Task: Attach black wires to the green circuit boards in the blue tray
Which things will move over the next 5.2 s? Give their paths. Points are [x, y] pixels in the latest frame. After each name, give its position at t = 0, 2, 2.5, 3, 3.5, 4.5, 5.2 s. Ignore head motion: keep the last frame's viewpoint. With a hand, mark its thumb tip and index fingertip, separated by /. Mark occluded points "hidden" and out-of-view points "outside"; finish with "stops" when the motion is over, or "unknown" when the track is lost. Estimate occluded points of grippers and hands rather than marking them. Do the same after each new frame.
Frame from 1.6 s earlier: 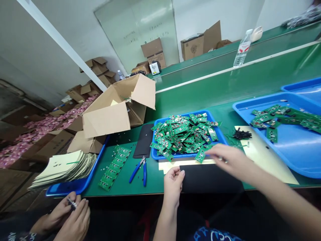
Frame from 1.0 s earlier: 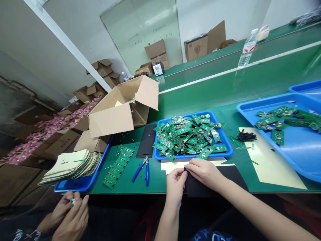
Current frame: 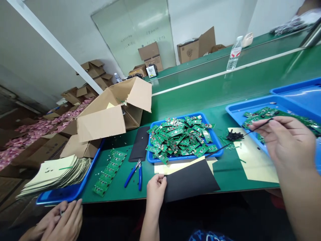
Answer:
thin black adhesive strip: [236, 140] [209, 136] [197, 133] [194, 130] [194, 129] [194, 128] [200, 127]
black adhesive foam sheet: [191, 181] [195, 169] stops
small green circuit board: hidden [187, 130] [189, 133] [191, 136] stops
left hand: [159, 174]/[159, 176] [186, 127]/[186, 127] unknown
right hand: [269, 122]/[275, 120] [200, 121]/[199, 120] [197, 131]/[189, 122] [197, 132]/[189, 123] [197, 132]/[188, 125] [197, 130]/[193, 126] [203, 125]/[199, 116]

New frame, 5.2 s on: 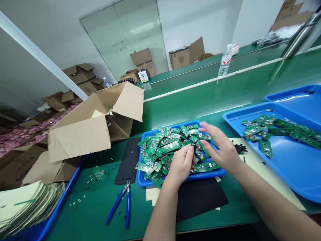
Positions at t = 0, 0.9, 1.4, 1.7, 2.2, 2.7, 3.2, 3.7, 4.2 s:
thin black adhesive strip: [201, 143] [198, 143] [198, 143] [199, 143] [194, 146] [197, 155] [209, 144] [199, 153] [193, 149]
small green circuit board: [193, 154] [196, 148] [196, 147] [197, 148] [191, 145] [191, 147] [193, 146] [192, 146] [187, 142]
left hand: [193, 147]/[196, 160] [200, 153]/[199, 137] [203, 154]/[200, 139] unknown
right hand: [205, 141]/[200, 130] [201, 147]/[199, 145] [200, 148]/[197, 143] [201, 147]/[197, 144] [204, 154]/[203, 157] [199, 147]/[204, 156] [200, 151]/[204, 158] [196, 154]/[204, 157] [199, 164]/[189, 143]

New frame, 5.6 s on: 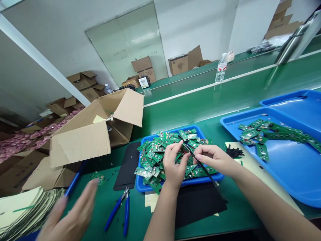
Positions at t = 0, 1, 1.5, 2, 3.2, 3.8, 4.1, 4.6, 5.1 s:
thin black adhesive strip: [205, 170] [218, 170] [221, 181] [223, 177] [200, 141] [197, 149] [191, 151] [196, 159] [203, 184]
small green circuit board: [187, 148] [193, 151] [192, 150] [193, 153] [193, 150] [194, 151] [186, 147] [185, 146] [192, 150]
left hand: [188, 154]/[183, 141] [196, 160]/[194, 144] [193, 154]/[191, 142] [170, 163]/[169, 150] [194, 160]/[193, 147] [196, 159]/[195, 147] [186, 153]/[184, 143] [183, 151]/[183, 141] [188, 154]/[190, 146]
right hand: [194, 156]/[197, 163] [197, 151]/[201, 156] [199, 159]/[205, 165] [195, 157]/[203, 163] [206, 140]/[205, 141] [197, 150]/[199, 152] [209, 153]/[207, 156] [264, 162]/[245, 181] [196, 157]/[199, 168]

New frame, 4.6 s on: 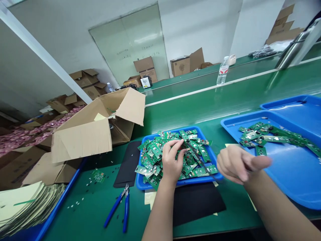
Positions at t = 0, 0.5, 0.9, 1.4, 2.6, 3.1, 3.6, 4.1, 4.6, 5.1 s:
thin black adhesive strip: [197, 158] [203, 182] [232, 179] [233, 176] [193, 127] [189, 132] [230, 116] [246, 118] [193, 130] [189, 131]
small green circuit board: [186, 145] [194, 150] [194, 151] [196, 154] [190, 149] [192, 146] [243, 132] hidden hidden hidden
left hand: [184, 150]/[185, 141] [189, 153]/[191, 145] [193, 155]/[193, 145] [198, 160]/[196, 147] [188, 148]/[186, 141] [192, 152]/[193, 149] [166, 159]/[170, 147] [184, 162]/[188, 148] [195, 158]/[195, 156] [196, 156]/[196, 148]
right hand: [264, 162]/[245, 180] [197, 156]/[200, 167] [197, 154]/[204, 166] [198, 156]/[208, 166] [198, 149]/[201, 134] [195, 149]/[196, 137] [233, 132]/[236, 121] [235, 128]/[244, 118] [196, 142]/[197, 132] [195, 150]/[193, 133]

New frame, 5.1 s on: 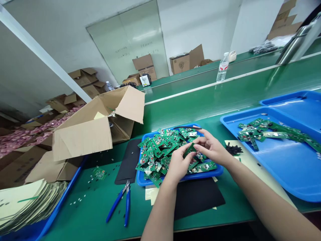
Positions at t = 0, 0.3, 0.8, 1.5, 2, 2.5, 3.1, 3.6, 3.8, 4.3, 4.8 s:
thin black adhesive strip: [188, 127] [200, 135] [192, 156] [192, 154] [199, 148] [203, 158] [206, 162] [207, 162] [204, 156] [199, 143] [200, 142]
small green circuit board: [191, 150] [174, 145] [185, 152] [183, 150] [191, 156] [189, 157] [190, 156] stops
left hand: [195, 152]/[195, 144] [179, 143]/[175, 142] [197, 150]/[193, 154] [192, 146]/[190, 149] [193, 146]/[196, 146] [191, 148]/[194, 143] [192, 149]/[195, 142] [191, 148]/[195, 144] [191, 147]/[196, 149] [190, 145]/[193, 156] [192, 145]/[196, 156]
right hand: [194, 146]/[192, 130] [205, 136]/[203, 135] [196, 151]/[195, 153] [193, 145]/[191, 146] [198, 137]/[198, 139] [195, 148]/[196, 152] [195, 149]/[196, 153] [195, 150]/[196, 153] [195, 148]/[196, 150] [195, 146]/[192, 140] [197, 143]/[196, 145]

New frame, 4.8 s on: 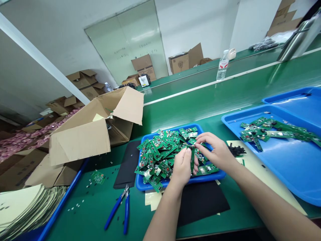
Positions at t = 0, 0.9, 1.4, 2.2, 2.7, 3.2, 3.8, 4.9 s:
thin black adhesive strip: [201, 144] [196, 141] [196, 150] [217, 163] [210, 160] [197, 150] [193, 144] [197, 146]
small green circuit board: [192, 159] [195, 148] [190, 146] [194, 150] [194, 149] [195, 150] [192, 157] [195, 152]
left hand: [192, 148]/[198, 159] [196, 152]/[199, 143] [191, 151]/[190, 138] [196, 154]/[192, 146] [198, 155]/[196, 146] [197, 153]/[198, 143] [188, 148]/[192, 142] [199, 157]/[198, 146]
right hand: [198, 145]/[197, 147] [198, 145]/[199, 149] [201, 146]/[197, 147] [199, 154]/[205, 161] [196, 150]/[202, 157] [196, 148]/[199, 152] [199, 144]/[201, 149] [199, 145]/[202, 149]

